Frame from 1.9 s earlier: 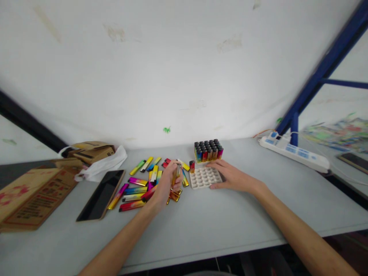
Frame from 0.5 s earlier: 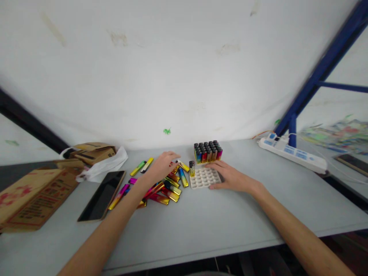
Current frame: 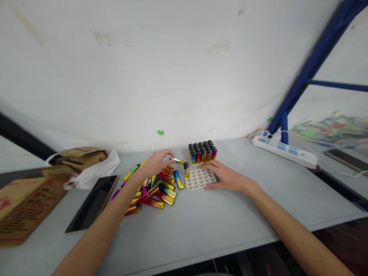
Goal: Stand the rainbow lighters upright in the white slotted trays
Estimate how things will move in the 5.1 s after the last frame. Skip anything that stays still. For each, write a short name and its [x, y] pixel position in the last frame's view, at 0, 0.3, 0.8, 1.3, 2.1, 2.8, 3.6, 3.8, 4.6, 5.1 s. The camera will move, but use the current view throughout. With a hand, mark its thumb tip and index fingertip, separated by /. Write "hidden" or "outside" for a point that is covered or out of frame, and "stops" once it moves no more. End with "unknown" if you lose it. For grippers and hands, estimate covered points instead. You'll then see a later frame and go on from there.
silver-gold lighter: [178, 161] [164, 162] [167, 167] [171, 170] [187, 175] stops
red-gold lighter: [164, 165] [164, 165] [164, 165] [164, 165] [164, 165] [166, 166] [164, 153] [157, 162] [163, 170] [181, 169]
left hand: [177, 160]/[175, 159] [169, 150]/[167, 152] [172, 160]/[168, 172] [174, 160]/[177, 166] [189, 176]/[190, 172] [162, 165]/[167, 162] [158, 151]/[160, 153] [157, 147]/[160, 155] [169, 159]/[167, 173] [185, 171]/[186, 169]

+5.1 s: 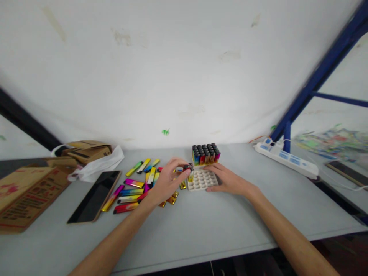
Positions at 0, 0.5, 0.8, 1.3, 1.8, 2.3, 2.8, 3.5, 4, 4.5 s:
red-gold lighter: [185, 169] [188, 178] [191, 176] [191, 178] [191, 178] [191, 178] [191, 178] [191, 178] hidden hidden
blue-gold lighter: [182, 182] [182, 180] [182, 179] [181, 178] [176, 169] [174, 166] [171, 168] [186, 177] [191, 180] [190, 180]
left hand: [190, 171]/[190, 169] [194, 180]/[195, 178] [193, 181]/[191, 166] [183, 186]/[185, 168] [178, 165]/[181, 162] [183, 164]/[180, 162] [175, 160]/[172, 173] [188, 172]/[189, 172] [193, 183]/[195, 180] [185, 175]/[190, 164]

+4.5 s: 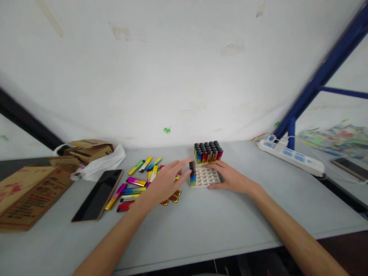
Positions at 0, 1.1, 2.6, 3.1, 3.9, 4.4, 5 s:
red-gold lighter: [163, 167] [163, 158] [190, 163] [192, 165] stops
left hand: [188, 173]/[192, 162] [166, 149]/[164, 149] [199, 162]/[200, 162] [195, 163]/[197, 162] [190, 156]/[192, 158] [157, 162]/[153, 162] [157, 158]/[154, 157]

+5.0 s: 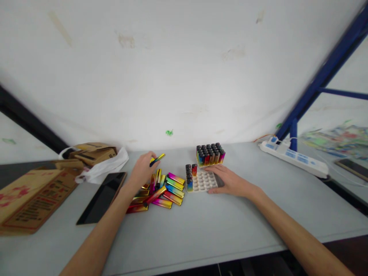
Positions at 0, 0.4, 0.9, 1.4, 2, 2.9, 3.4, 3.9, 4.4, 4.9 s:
blue-gold lighter: [158, 159] [166, 166] [176, 174] [169, 174] [172, 166] [195, 169] stops
silver-gold lighter: [150, 165] [150, 165] [150, 165] [150, 165] [150, 165] [150, 165] [150, 165] [149, 164] [164, 153] [183, 164]
left hand: [160, 160]/[157, 160] [169, 159]/[167, 164] [179, 162]/[181, 179] [173, 163]/[169, 180] [175, 158]/[175, 165] [199, 172]/[200, 171] [195, 165]/[198, 158] [152, 164]/[149, 165] [167, 152]/[165, 151] [185, 152]/[187, 169]

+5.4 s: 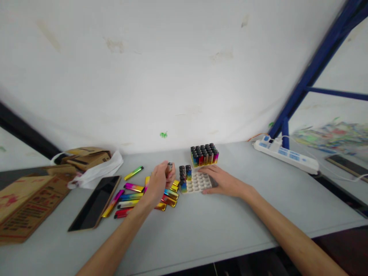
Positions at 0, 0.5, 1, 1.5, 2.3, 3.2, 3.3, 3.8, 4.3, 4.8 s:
silver-gold lighter: [170, 169] [176, 163] [189, 176] stops
silver-gold lighter: [154, 179] [154, 179] [154, 179] [154, 179] [154, 178] [158, 165] [158, 165] [161, 165] [162, 173] [165, 169]
left hand: [172, 162]/[168, 177] [181, 159]/[183, 163] [191, 176]/[193, 173] [191, 178]/[193, 177] [157, 178]/[151, 184] [163, 156]/[164, 163] [167, 158]/[166, 164] [169, 162]/[162, 177] [169, 162]/[165, 175] [173, 159]/[169, 163]

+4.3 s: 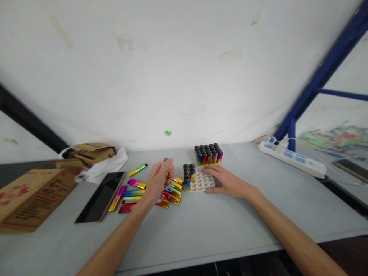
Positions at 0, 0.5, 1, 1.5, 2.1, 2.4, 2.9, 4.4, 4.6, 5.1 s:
silver-gold lighter: [167, 170] [170, 166] [191, 172] [192, 178] [193, 178] [193, 180] [193, 180] [193, 180] [193, 180] hidden
green-gold lighter: [138, 169] [138, 169] [138, 169] [138, 169] [138, 169] [140, 165] [143, 159] [175, 168] [181, 169] [192, 177]
left hand: [174, 159]/[170, 173] [178, 157]/[174, 161] [198, 174]/[198, 169] [196, 181]/[197, 179] [195, 179]/[199, 172] [162, 159]/[163, 156] [149, 160]/[149, 160] [178, 157]/[176, 165] [185, 159]/[182, 163] [192, 170]/[193, 169]

